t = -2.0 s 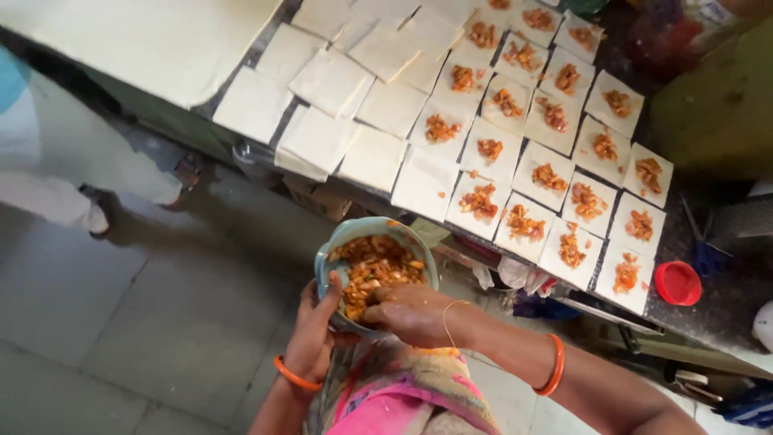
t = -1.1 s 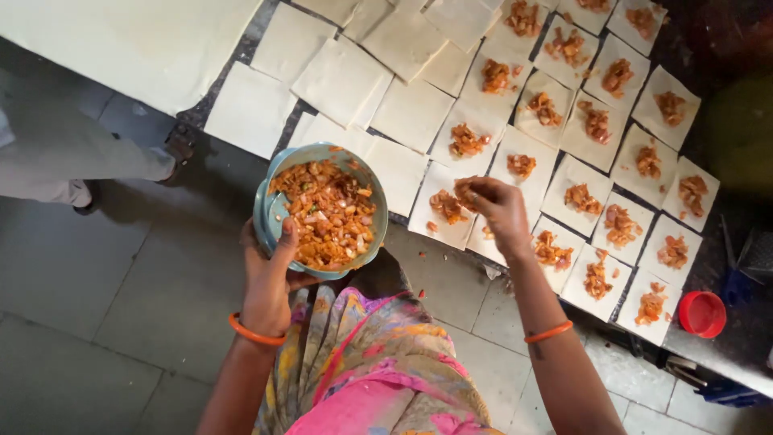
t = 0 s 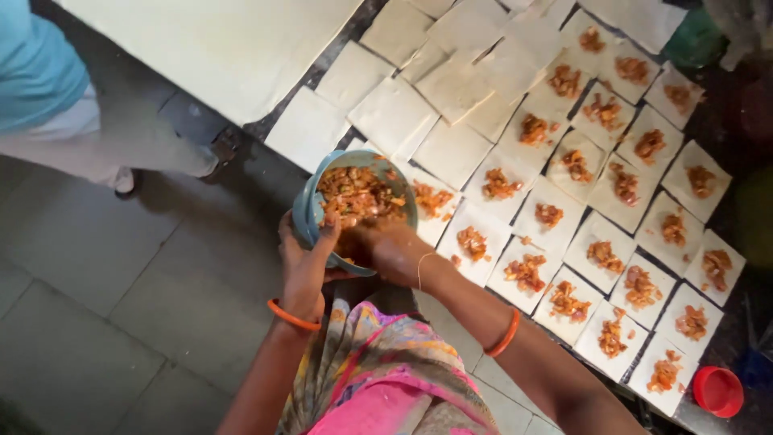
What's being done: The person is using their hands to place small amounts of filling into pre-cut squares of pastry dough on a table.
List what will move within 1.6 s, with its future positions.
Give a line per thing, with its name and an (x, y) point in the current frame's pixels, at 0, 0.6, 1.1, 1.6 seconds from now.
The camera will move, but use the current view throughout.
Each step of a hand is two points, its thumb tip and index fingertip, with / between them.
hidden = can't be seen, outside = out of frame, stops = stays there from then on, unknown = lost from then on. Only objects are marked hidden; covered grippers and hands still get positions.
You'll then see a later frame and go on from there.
blue bowl of filling: (356, 211) (374, 144) (383, 128) (428, 116)
left hand: (334, 219)/(307, 204) (354, 154)/(328, 144) (355, 131)/(335, 129) (394, 100)/(384, 103)
right hand: (374, 248)/(349, 226) (467, 133)/(456, 124) (489, 116)/(480, 114) (444, 141)/(446, 140)

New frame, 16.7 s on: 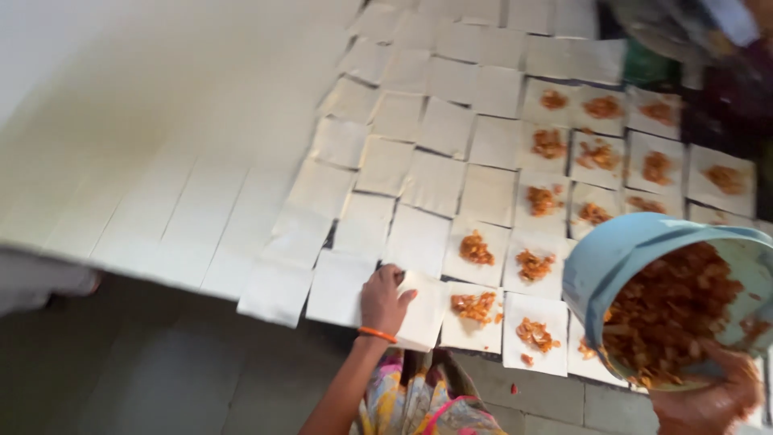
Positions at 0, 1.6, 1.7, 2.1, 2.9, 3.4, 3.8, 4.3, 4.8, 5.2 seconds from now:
blue bowl of filling: (670, 302) hidden outside outside outside outside outside outside (705, 387) (459, 286)
square of pastry dough: (411, 312) outside outside stops
left hand: (415, 293)/(401, 277) outside outside outside outside/(725, 434) outside outside outside/(766, 381) (682, 410)/(623, 354) (442, 295)/(406, 269)

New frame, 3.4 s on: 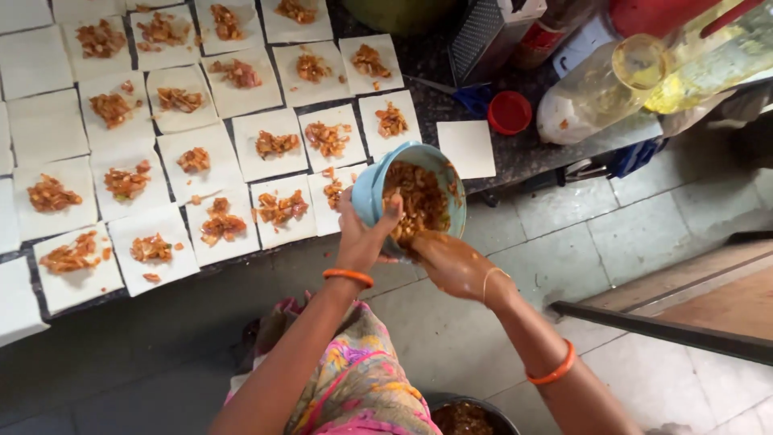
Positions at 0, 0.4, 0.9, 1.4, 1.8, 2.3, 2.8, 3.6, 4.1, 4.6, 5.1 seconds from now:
blue bowl of filling: (409, 201) (407, 165) (345, 182) (170, 217) outside outside outside outside outside outside outside
left hand: (396, 204)/(358, 185) (403, 169)/(347, 153) (326, 186)/(304, 178) (105, 254)/(142, 223) outside outside outside outside outside outside outside
right hand: (425, 257)/(413, 246) (486, 138)/(474, 126) (483, 126)/(483, 119) (160, 277)/(160, 266) outside outside outside outside outside outside outside

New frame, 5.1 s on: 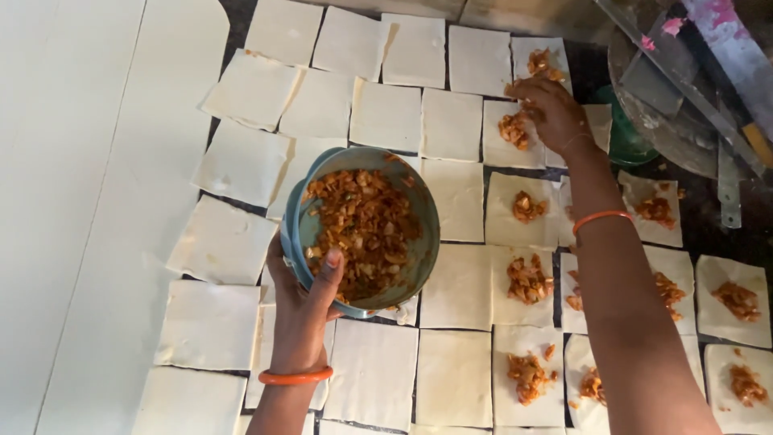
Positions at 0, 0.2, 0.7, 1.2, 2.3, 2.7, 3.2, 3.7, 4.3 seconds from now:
blue bowl of filling: (361, 230) (370, 227) (420, 206) (420, 207) (397, 149) (347, 134) (288, 172) (266, 196) (209, 186)
clump of orange filling: hidden hidden hidden hidden hidden (485, 41) (463, 63) stops
clump of orange filling: hidden hidden hidden hidden hidden hidden (471, 30) (395, 56) (395, 56)
left hand: (334, 255)/(290, 229) (345, 251)/(298, 227) (414, 227)/(352, 193) (408, 226)/(348, 200) (406, 159)/(315, 147) (330, 150)/(275, 148) (257, 201)/(223, 187) (235, 226)/(202, 207) (178, 204)/(144, 196)
right hand: (529, 103)/(518, 91) (537, 115)/(527, 105) (420, 258)/(425, 261) (573, 147)/(571, 123) (416, 190)/(396, 177) (485, 41)/(483, 30) (491, 12)/(481, 8) (432, 28)/(432, 28) (239, 228)/(233, 226)

